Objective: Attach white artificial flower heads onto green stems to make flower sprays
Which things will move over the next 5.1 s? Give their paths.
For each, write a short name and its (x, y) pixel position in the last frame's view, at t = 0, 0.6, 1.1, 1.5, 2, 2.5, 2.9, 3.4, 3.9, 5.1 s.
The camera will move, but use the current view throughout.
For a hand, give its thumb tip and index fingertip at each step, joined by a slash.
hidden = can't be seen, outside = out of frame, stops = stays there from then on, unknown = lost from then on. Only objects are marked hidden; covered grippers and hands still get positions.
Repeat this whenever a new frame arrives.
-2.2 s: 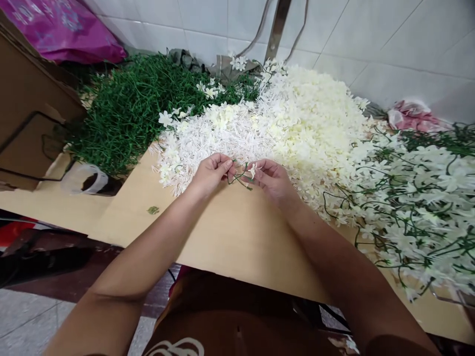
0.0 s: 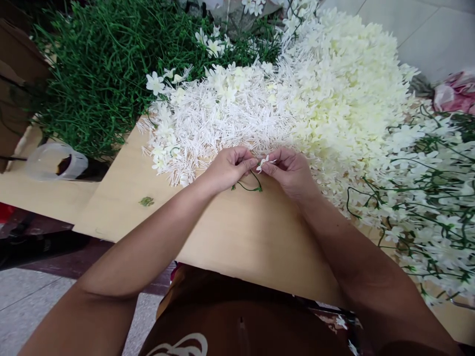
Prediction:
green forked stem: (250, 181) (251, 186) (249, 182) (271, 150) (253, 141) (242, 156) (255, 188) (248, 193) stops
green forked stem: hidden hidden hidden hidden (240, 113) (231, 118) (240, 135) stops
white flower head: (260, 164) (260, 171) (258, 167) (284, 151) (289, 148) (270, 168) (282, 198) (283, 199) (278, 186) (278, 186)
left hand: (261, 162)/(253, 169) (254, 169)/(252, 173) (254, 165)/(252, 170) (263, 166)/(269, 157) (242, 126)/(233, 134) (235, 120)/(229, 134) (276, 179)/(262, 176) (269, 181)/(257, 189) (230, 96)/(232, 87) (225, 89)/(227, 88)
right hand: (258, 166)/(265, 165) (253, 172)/(264, 171) (251, 169)/(263, 167) (292, 142)/(296, 145) (294, 146)/(297, 146) (273, 175)/(279, 172) (306, 156)/(307, 154) (308, 146)/(314, 149) (315, 137)/(317, 138) (293, 145)/(290, 147)

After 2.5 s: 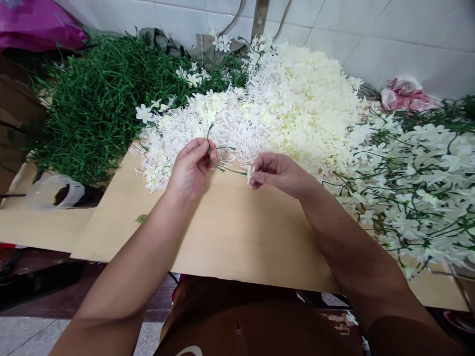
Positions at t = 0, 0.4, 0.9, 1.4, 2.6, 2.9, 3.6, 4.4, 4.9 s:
green forked stem: (226, 166) (242, 193) (237, 199) stops
green forked stem: (211, 136) (220, 150) stops
white flower head: (251, 174) (267, 199) (268, 200) (262, 189) stops
left hand: (214, 138)/(211, 150) (256, 182)/(245, 182) (251, 185)/(243, 193) (211, 117)/(212, 110) (205, 112)/(207, 112) (207, 115)/(208, 118) (207, 112)/(209, 117) (244, 150)/(241, 153) (250, 161)/(243, 160)
right hand: (250, 179)/(258, 176) (280, 160)/(281, 158) (282, 151)/(286, 153) (284, 143)/(286, 144) (267, 152)/(266, 154) (266, 154)/(266, 156) (264, 156)/(263, 158) (266, 150)/(266, 153) (260, 162)/(257, 167)

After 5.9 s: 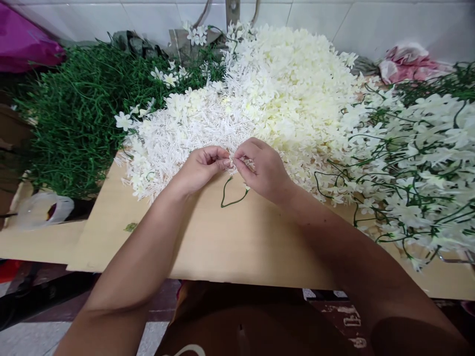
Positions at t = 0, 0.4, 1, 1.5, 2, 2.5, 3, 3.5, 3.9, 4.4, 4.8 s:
green forked stem: (225, 201) (225, 201) (221, 187) (219, 187) (220, 188) (218, 188) (219, 192) (221, 186) (221, 187) (223, 188) (225, 185)
white flower head: (248, 188) (248, 188) (241, 184) (240, 186) (241, 187) (240, 187) (237, 192) (240, 186) (240, 186) (238, 191) (242, 184)
white flower head: (232, 159) (235, 165) (234, 166) (234, 165) (232, 165) (231, 166) (231, 172) (234, 167) (234, 166) (236, 169) (235, 165)
left hand: (239, 163)/(229, 163) (232, 174)/(225, 178) (226, 172)/(225, 171) (228, 167)/(226, 165) (229, 168)/(228, 166) (231, 168)/(229, 170) (229, 174)/(227, 175) (235, 167)/(232, 172) (237, 164)/(230, 176) (239, 166)/(232, 176) (243, 160)/(230, 174)
right hand: (239, 159)/(237, 163) (232, 164)/(239, 163) (231, 167)/(240, 165) (231, 166)/(240, 163) (227, 169)/(239, 165) (226, 173)/(237, 166) (225, 175)/(238, 172) (228, 168)/(240, 166) (230, 168)/(239, 165) (229, 174)/(242, 169) (230, 169)/(242, 165)

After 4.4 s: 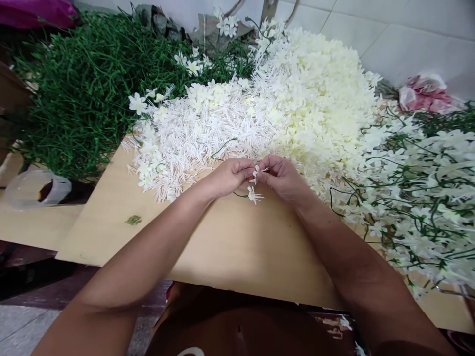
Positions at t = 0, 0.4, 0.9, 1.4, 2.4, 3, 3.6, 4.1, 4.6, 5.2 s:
white flower head: (254, 196) (259, 189) (264, 189) (260, 189) hidden hidden hidden hidden hidden hidden
left hand: (258, 171)/(250, 180) (266, 165)/(248, 178) (262, 168)/(251, 181) (260, 173)/(246, 181) (273, 177)/(258, 186) (258, 172)/(249, 182) (236, 180)/(238, 187) (234, 181)/(239, 187) (231, 172)/(238, 176) (230, 167)/(230, 176)
right hand: (250, 178)/(260, 174) (252, 174)/(260, 170) (258, 172)/(262, 170) (253, 177)/(262, 172) outside unknown

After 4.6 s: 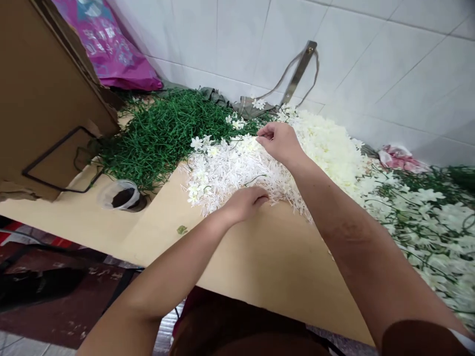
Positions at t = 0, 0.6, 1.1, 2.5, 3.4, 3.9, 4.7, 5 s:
green forked stem: hidden (273, 199) (270, 231) (260, 226) stops
white flower head: hidden hidden hidden (294, 191) (293, 187) (288, 191) (284, 193) (283, 193)
left hand: (264, 198)/(267, 202) (277, 192)/(272, 199) (276, 215)/(275, 218) (291, 189)/(291, 190) (286, 185)/(285, 187) (283, 190)/(283, 191) (279, 193)/(279, 190) (281, 194)/(280, 191)
right hand: (259, 138)/(258, 139) (290, 211)/(289, 214) (286, 207)/(278, 205) (299, 190)/(297, 191) (298, 188)/(300, 189) (293, 191)/(294, 194) (286, 192)/(290, 194) (284, 195)/(289, 195)

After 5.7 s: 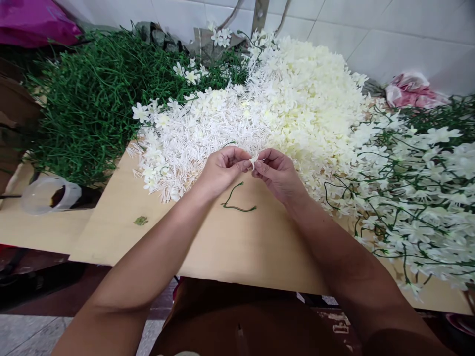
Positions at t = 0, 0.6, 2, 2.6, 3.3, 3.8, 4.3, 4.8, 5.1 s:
green forked stem: (230, 204) (230, 204) (230, 204) (230, 204) (224, 187) (227, 190) (224, 191) (231, 190) (230, 190)
white flower head: (253, 160) (252, 161) (254, 164) (256, 162) (250, 171) (251, 169) (245, 174) (249, 168) (249, 168)
left hand: (254, 163)/(248, 160) (253, 163)/(248, 161) (248, 164)/(248, 164) (243, 178)/(238, 178) (242, 174)/(240, 171) (247, 176)/(244, 173) (241, 176)/(242, 173) (244, 169)/(240, 177) (245, 166)/(241, 176)
right hand: (254, 163)/(259, 160) (252, 164)/(257, 160) (253, 166)/(257, 162) (249, 166)/(254, 165) (245, 172)/(252, 172) (250, 171)/(254, 172) (239, 179)/(250, 174) (245, 170)/(252, 168) (246, 170)/(252, 169)

